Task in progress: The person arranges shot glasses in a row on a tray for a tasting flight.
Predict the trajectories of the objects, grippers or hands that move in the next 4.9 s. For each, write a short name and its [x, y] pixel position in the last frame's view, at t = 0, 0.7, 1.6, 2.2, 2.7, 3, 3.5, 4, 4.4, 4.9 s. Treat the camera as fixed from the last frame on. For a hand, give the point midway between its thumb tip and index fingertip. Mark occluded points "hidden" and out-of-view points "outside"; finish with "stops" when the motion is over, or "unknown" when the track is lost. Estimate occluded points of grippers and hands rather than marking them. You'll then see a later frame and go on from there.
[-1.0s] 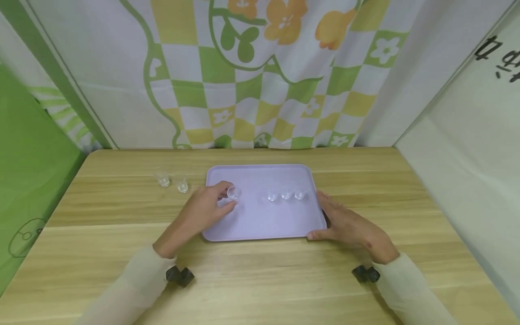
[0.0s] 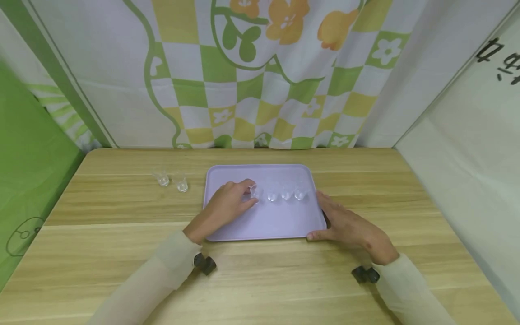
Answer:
left hand: [260, 193] [263, 192] [263, 193] [248, 187] [214, 177] [196, 172] [176, 166] [166, 165] stops

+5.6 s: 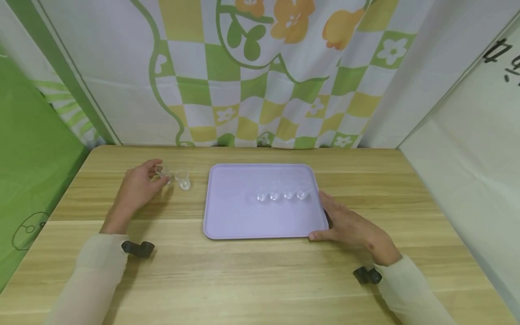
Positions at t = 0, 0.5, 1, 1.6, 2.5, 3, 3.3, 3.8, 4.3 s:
clear shot glass: [164, 173] [162, 174] [158, 170] [168, 165] [216, 181] [238, 189] [243, 190] [246, 191] [247, 191]
left hand: [171, 168] [168, 168] [165, 164] [175, 160] [225, 180] [245, 186] [250, 188] [254, 188] [255, 189]

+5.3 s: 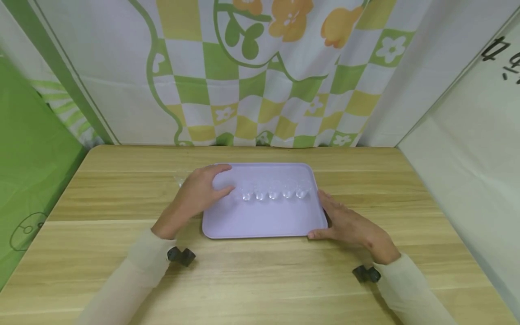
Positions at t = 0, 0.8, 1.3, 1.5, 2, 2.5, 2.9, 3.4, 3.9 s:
clear shot glass: [180, 180] [180, 180] [180, 180] [180, 180] [182, 179] [183, 180] [188, 178] [208, 182] hidden
left hand: [236, 177] [194, 165] [188, 168] [188, 170] [190, 174] [192, 175] [197, 173] [216, 181] unknown

